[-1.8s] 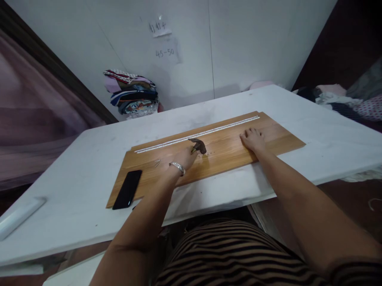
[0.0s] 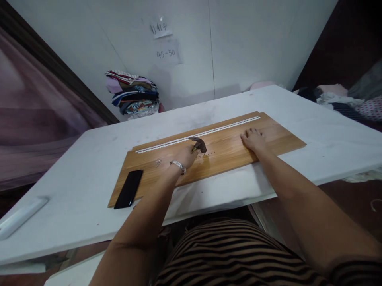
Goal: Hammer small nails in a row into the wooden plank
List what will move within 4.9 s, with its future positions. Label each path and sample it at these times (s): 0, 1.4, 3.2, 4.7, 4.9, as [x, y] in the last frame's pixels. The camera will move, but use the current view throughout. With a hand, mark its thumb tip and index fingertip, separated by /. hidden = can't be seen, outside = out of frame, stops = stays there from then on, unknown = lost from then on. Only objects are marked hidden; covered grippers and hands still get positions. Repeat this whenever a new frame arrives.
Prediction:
claw hammer with yellow and black handle: [196, 148] [197, 149] [209, 156] [223, 162] [224, 163]
left hand: [198, 150]/[196, 153] [199, 151]/[197, 154] [197, 128]/[198, 133] [172, 146]/[170, 144] [172, 146]/[171, 144]
right hand: [243, 134]/[245, 136] [243, 134]/[245, 136] [195, 145]/[196, 143] [212, 153]/[221, 163] [212, 154]/[220, 164]

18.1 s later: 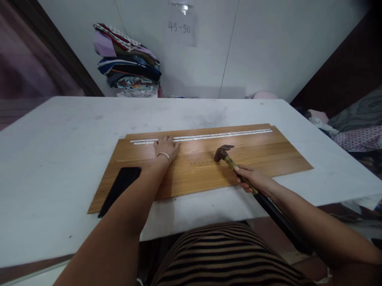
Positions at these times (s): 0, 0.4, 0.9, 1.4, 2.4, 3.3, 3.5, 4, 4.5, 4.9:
left hand: [178, 141]/[174, 139] [179, 142]/[174, 139] [179, 141]/[174, 139] [179, 141]/[174, 139] [179, 141]/[174, 139] [179, 142]/[174, 139] [179, 142]/[174, 139] [180, 142]/[174, 139] [152, 121]/[164, 131] [133, 124]/[151, 129]

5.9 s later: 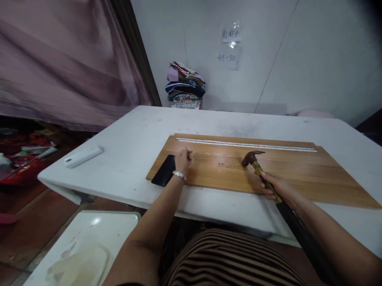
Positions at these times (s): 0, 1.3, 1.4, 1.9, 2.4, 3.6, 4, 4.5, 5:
left hand: [185, 145]/[191, 153] [213, 163]/[211, 168] [213, 163]/[211, 168] [214, 162]/[212, 167] [214, 162]/[211, 166] [213, 161]/[211, 166] [213, 161]/[211, 166] [213, 162]/[211, 166] [219, 158]/[218, 165]

